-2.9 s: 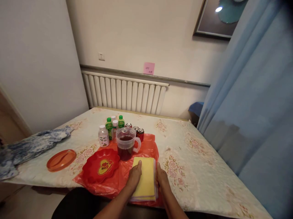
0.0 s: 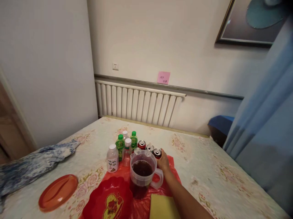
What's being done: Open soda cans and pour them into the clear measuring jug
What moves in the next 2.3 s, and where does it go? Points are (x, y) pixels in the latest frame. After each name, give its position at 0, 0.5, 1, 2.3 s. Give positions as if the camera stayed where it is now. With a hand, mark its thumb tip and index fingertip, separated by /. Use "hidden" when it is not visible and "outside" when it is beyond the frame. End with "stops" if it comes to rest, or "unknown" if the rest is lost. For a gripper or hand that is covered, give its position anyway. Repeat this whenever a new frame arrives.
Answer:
red soda can with black top band: hidden (162, 158) (179, 194) outside

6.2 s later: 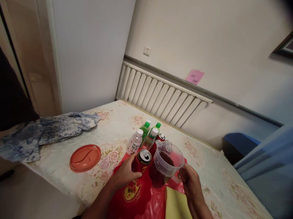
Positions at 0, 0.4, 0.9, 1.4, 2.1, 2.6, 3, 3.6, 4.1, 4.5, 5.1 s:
clear measuring jug: hidden (169, 167) (175, 174) (174, 177) (171, 177) (170, 177) stops

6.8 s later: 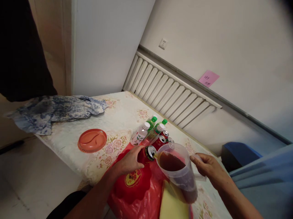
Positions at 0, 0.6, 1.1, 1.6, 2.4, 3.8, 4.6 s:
red soda can with black top band: (147, 155) (147, 155) (147, 155) (147, 154) (146, 152) (159, 180) outside
clear measuring jug: (178, 171) (177, 171) (177, 171) (175, 172) (170, 161) (174, 163) (174, 163)
left hand: (142, 165)/(147, 146) (142, 166)/(146, 147) (141, 165)/(146, 147) (142, 165)/(147, 146) (142, 161)/(145, 142) (156, 199)/(157, 167) outside/(205, 207)
right hand: (188, 155)/(201, 168) (188, 155)/(200, 167) (188, 155)/(199, 167) (190, 157)/(199, 170) (193, 159)/(193, 170) unknown

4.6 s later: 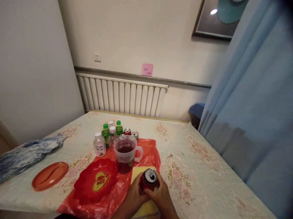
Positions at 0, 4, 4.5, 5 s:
red soda can with black top band: (149, 182) (162, 145) stops
red soda can: hidden (132, 139) (139, 141) (147, 143)
right hand: (148, 190)/(149, 171) (138, 144)/(139, 136) unknown

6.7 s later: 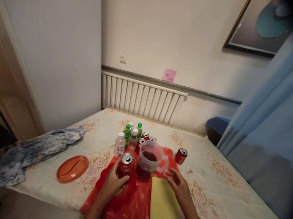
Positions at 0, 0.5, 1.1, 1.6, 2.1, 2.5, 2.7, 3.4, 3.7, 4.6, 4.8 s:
red soda can: (126, 165) (124, 159) stops
left hand: (127, 175)/(124, 158) (124, 168)/(123, 154) (122, 169)/(123, 154) (121, 170)/(122, 153) (121, 171)/(122, 153) stops
right hand: (167, 176)/(167, 169) (167, 157)/(162, 164) (163, 153)/(166, 161) (163, 145)/(166, 155) (156, 145)/(162, 155) (153, 145)/(161, 152) (152, 144)/(160, 151) (149, 145)/(158, 150) stops

